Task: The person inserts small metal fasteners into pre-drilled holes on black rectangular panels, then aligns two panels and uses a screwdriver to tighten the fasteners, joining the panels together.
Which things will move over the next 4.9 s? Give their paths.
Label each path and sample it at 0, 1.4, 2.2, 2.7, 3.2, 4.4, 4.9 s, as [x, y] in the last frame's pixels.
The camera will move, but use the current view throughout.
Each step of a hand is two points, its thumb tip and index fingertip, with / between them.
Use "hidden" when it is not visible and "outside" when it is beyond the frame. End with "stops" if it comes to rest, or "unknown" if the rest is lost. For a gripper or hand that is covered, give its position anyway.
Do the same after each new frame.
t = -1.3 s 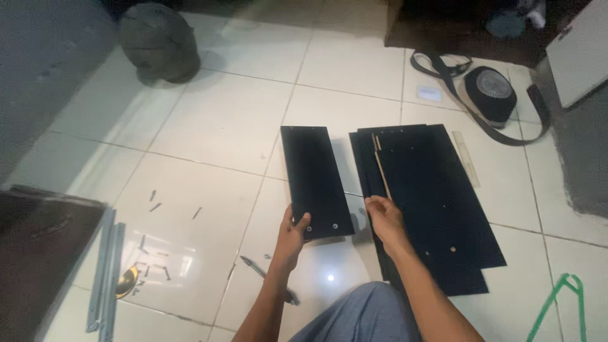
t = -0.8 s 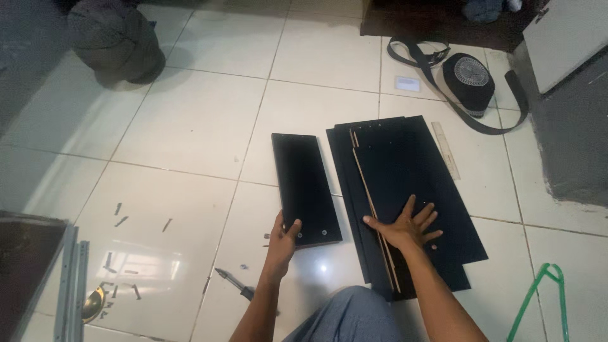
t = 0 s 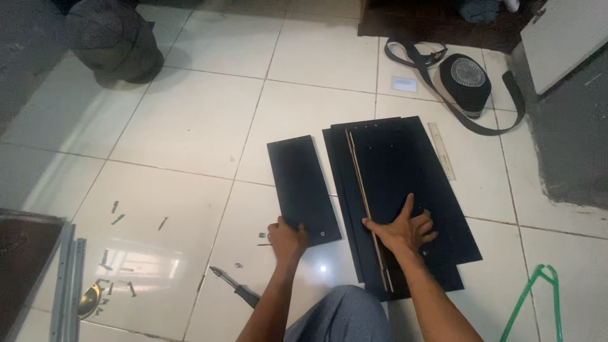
narrow black panel with drilled holes: [390, 201] [153, 220] [102, 240] [85, 235] [70, 243] [73, 237] [79, 232]
small round metal cam lock: [262, 235] hidden [269, 227] [213, 221] [168, 226] stops
left hand: [301, 227]/[283, 221] [146, 251]/[167, 228] [128, 261]/[125, 244] [116, 255]/[116, 236] [99, 264]/[103, 243] [100, 261]/[104, 239] [109, 258]/[107, 240]
right hand: [365, 224]/[412, 195] [253, 225]/[250, 216] [273, 227]/[273, 220] [230, 218]/[226, 212] [198, 216]/[192, 215] [196, 217]/[194, 217] [198, 202]/[194, 215]

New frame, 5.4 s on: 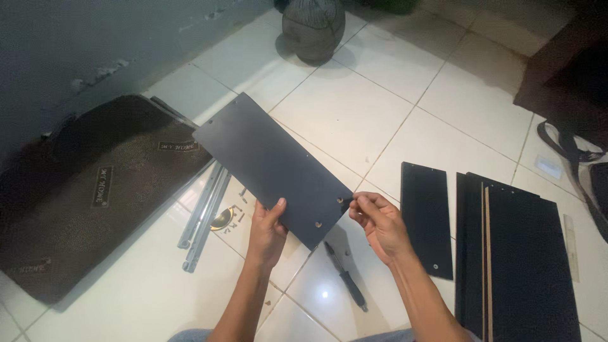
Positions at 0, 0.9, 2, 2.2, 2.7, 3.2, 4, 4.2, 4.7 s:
narrow black panel with drilled holes: [274, 168] [271, 165] [261, 161] [259, 162] [255, 161] [248, 167] [250, 154] [251, 153] [258, 153]
small round metal cam lock: [355, 198] [354, 197] [356, 227] [357, 230] [353, 227] [353, 227] hidden hidden hidden
left hand: [282, 200]/[278, 183] [282, 202]/[276, 181] [269, 199]/[264, 176] [270, 200]/[264, 178] [272, 199]/[260, 181] [264, 198]/[259, 183] [275, 196]/[267, 182] [276, 197]/[270, 183] [283, 198]/[275, 182]
right hand: [362, 199]/[354, 199] [355, 199]/[355, 196] [354, 221]/[355, 221] [358, 227]/[360, 226] [374, 228]/[371, 223] [314, 249]/[311, 246] [318, 223]/[313, 217] stops

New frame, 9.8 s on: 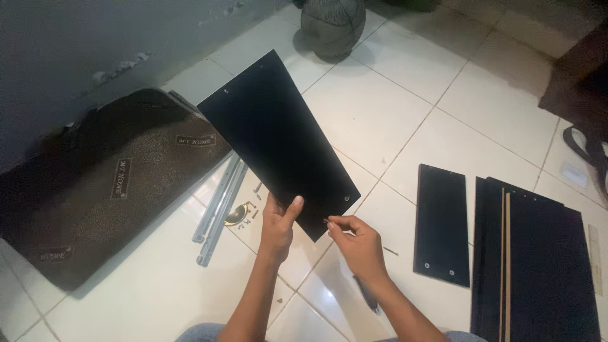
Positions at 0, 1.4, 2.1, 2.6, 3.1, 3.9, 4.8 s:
narrow black panel with drilled holes: [279, 144] [281, 150] [281, 150] [283, 150] [279, 151] [271, 165] [275, 167]
small round metal cam lock: hidden hidden hidden hidden [367, 230] [366, 233] [354, 194]
thin metal screw: [328, 220] [349, 201] [348, 203] [347, 205] [367, 204] [357, 236] hidden
left hand: [300, 198]/[294, 181] [300, 199]/[291, 178] [299, 200]/[291, 179] [300, 201]/[291, 180] [295, 197]/[287, 176] [281, 196]/[275, 179] [285, 196]/[279, 179]
right hand: [331, 226]/[329, 220] [352, 206]/[352, 198] [351, 207]/[350, 202] [349, 210]/[349, 204] [368, 207]/[368, 203] [368, 237]/[368, 233] [356, 198]/[359, 191]

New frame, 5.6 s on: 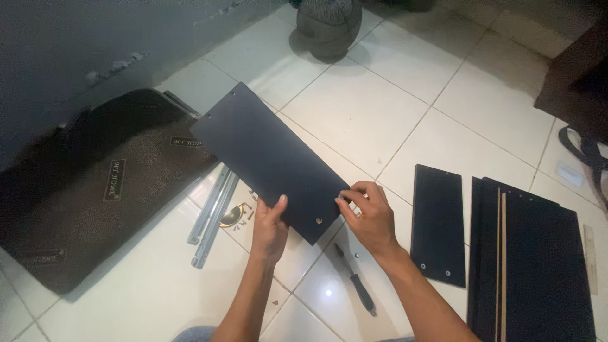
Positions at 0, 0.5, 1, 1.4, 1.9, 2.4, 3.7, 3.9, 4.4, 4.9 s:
right hand: [336, 202]/[340, 195] [340, 205]/[339, 196] [342, 205]/[343, 196] [343, 204]/[342, 195] [344, 205]/[341, 195] [342, 204]/[345, 196] [348, 199]/[353, 182] [347, 198]/[344, 187] [347, 199]/[346, 188] [348, 201]/[342, 193]

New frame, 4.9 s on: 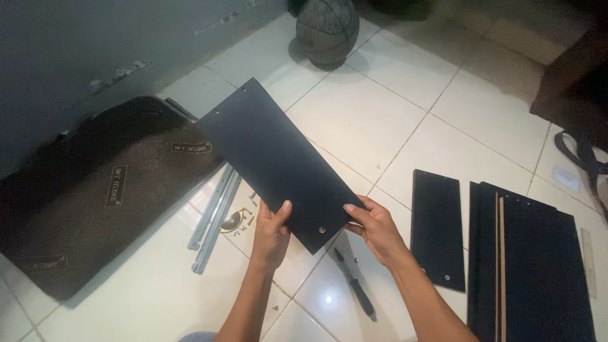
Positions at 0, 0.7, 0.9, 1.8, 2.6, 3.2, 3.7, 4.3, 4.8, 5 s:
narrow black panel with drilled holes: [278, 164] [278, 172] [279, 172] [279, 172] [278, 174] [281, 176] stops

